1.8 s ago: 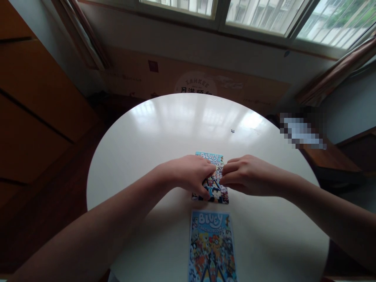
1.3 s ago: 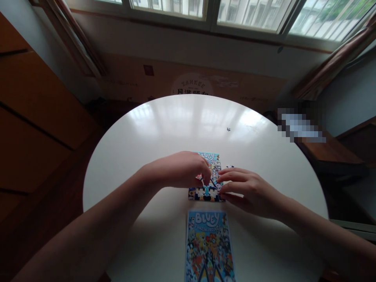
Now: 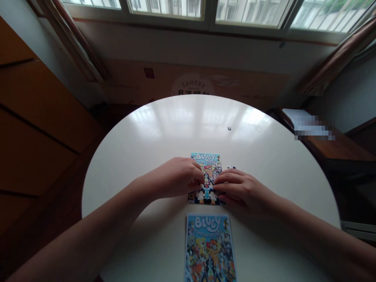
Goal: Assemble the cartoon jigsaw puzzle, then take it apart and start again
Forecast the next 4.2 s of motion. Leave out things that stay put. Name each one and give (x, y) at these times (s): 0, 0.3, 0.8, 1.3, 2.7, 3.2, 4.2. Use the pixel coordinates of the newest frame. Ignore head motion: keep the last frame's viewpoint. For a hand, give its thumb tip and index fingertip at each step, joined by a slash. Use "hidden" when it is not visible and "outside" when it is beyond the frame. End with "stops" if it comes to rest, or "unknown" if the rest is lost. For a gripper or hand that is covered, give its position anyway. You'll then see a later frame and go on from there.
left hand: (199, 185)/(202, 189) (200, 186)/(204, 190) (199, 185)/(202, 190) (197, 188)/(201, 191) (199, 197)/(199, 186) (200, 198)/(198, 185) (199, 196)/(202, 199)
right hand: (222, 198)/(213, 192) (219, 195)/(212, 191) (216, 192)/(211, 191) (220, 190)/(216, 194) (211, 193)/(204, 202) (218, 188)/(220, 193) (210, 195)/(205, 203)

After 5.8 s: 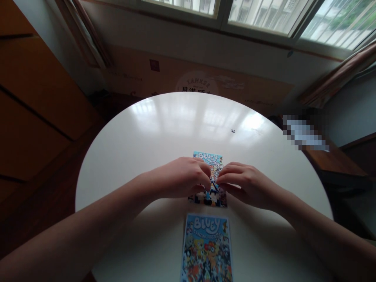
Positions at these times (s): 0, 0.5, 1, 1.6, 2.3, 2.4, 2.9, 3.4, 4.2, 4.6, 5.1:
light blue puzzle piece: (207, 196) (207, 196) (207, 196) (207, 196) (207, 196) (207, 196) (207, 196) (208, 182) (206, 181) stops
left hand: (204, 190)/(208, 196) (203, 182)/(214, 190) (205, 179)/(214, 189) (205, 181)/(210, 191) (203, 182)/(211, 188) (203, 182)/(211, 188) (203, 181)/(210, 183) (200, 175)/(205, 186) stops
right hand: (223, 187)/(216, 187) (220, 189)/(213, 179) (221, 189)/(217, 185) (220, 202)/(208, 196) (220, 189)/(214, 189) (219, 188)/(215, 189) (217, 187)/(217, 189) (216, 187)/(214, 187) (216, 188)/(213, 187) (215, 189)/(212, 186) (211, 189)/(206, 187)

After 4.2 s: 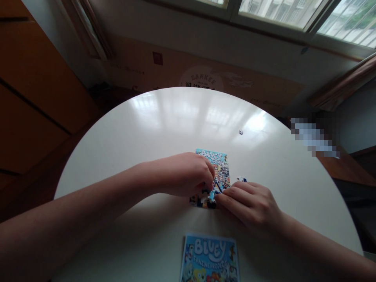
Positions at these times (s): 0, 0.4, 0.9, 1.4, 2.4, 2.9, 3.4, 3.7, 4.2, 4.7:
right hand: (222, 202)/(218, 199) (221, 203)/(217, 199) (216, 203)/(210, 200) (219, 206)/(213, 203) (223, 206)/(214, 202) (223, 210)/(215, 205) (223, 207)/(213, 201) (221, 198)/(212, 193) (222, 194)/(214, 192) (219, 205)/(210, 198)

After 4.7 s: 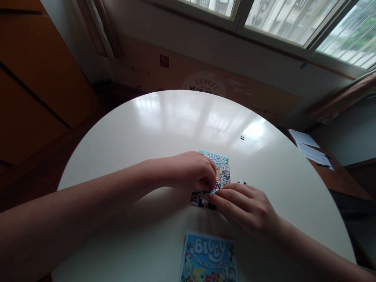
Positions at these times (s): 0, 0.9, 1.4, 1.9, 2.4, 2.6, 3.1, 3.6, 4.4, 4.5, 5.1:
light blue puzzle piece: (213, 192) (213, 189) (215, 187) (215, 193) (229, 191) (227, 194) (220, 195) (234, 194) (238, 198) (239, 201) (228, 180)
left hand: (206, 187)/(213, 196) (206, 187)/(212, 195) (207, 188)/(210, 194) (207, 187)/(212, 196) (208, 189)/(213, 197) (210, 188)/(212, 195) (209, 190)/(214, 199) (211, 192)/(219, 200) (206, 182)/(220, 191) (212, 179)/(223, 185) (233, 186)/(222, 184)
right hand: (220, 205)/(212, 198) (223, 196)/(215, 194) (220, 193)/(216, 189) (220, 203)/(216, 202) (234, 198)/(231, 197) (234, 203)/(231, 203) (228, 205)/(225, 207) (242, 200)/(236, 199) (242, 206)/(239, 204) (246, 212)/(243, 211) (234, 197)/(231, 195)

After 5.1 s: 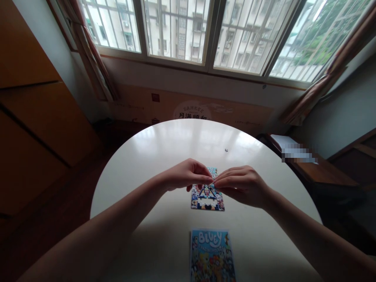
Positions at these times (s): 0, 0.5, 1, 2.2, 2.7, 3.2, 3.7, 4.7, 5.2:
light blue puzzle piece: (213, 182) (214, 181) (216, 180) (214, 182) (214, 185) (210, 197) (208, 198) (212, 196) (212, 196)
left hand: (216, 184)/(212, 186) (216, 183)/(210, 186) (219, 182)/(213, 188) (216, 189)/(211, 192) (215, 193)/(211, 195) (206, 202)/(212, 175) (204, 209)/(212, 182) (211, 197)/(213, 173) (212, 195)/(212, 173)
right hand: (219, 192)/(216, 190) (220, 190)/(218, 183) (220, 188)/(220, 182) (221, 187)/(214, 179) (218, 192)/(216, 190) (215, 204)/(213, 206) (214, 205)/(211, 208) (237, 183)/(232, 180) (235, 187)/(229, 187)

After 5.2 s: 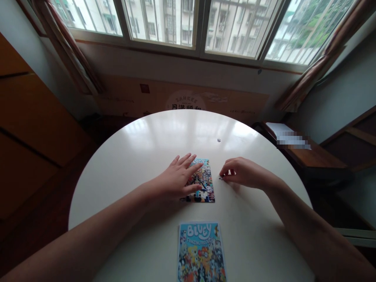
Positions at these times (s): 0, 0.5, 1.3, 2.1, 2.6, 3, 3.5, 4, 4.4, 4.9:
navy and white puzzle piece: (222, 177) (217, 178) (206, 185) (205, 190) (205, 194) (204, 194) (204, 194) (204, 192) (205, 193) hidden
left hand: (202, 188)/(203, 165) (197, 171)/(200, 167) (203, 186)/(202, 190) (202, 186)/(203, 187) (194, 193)/(202, 192) (194, 193)/(201, 193) (193, 192)/(202, 193) (193, 192)/(205, 197) (194, 192)/(205, 199) (193, 191)/(201, 199)
right hand: (226, 178)/(220, 179) (221, 179)/(217, 179) (208, 182)/(205, 182) (213, 194)/(209, 196) (213, 197)/(209, 197) (212, 196)/(209, 197) (212, 196)/(208, 198) (213, 196)/(208, 198) (213, 197)/(210, 200) (214, 179)/(209, 179)

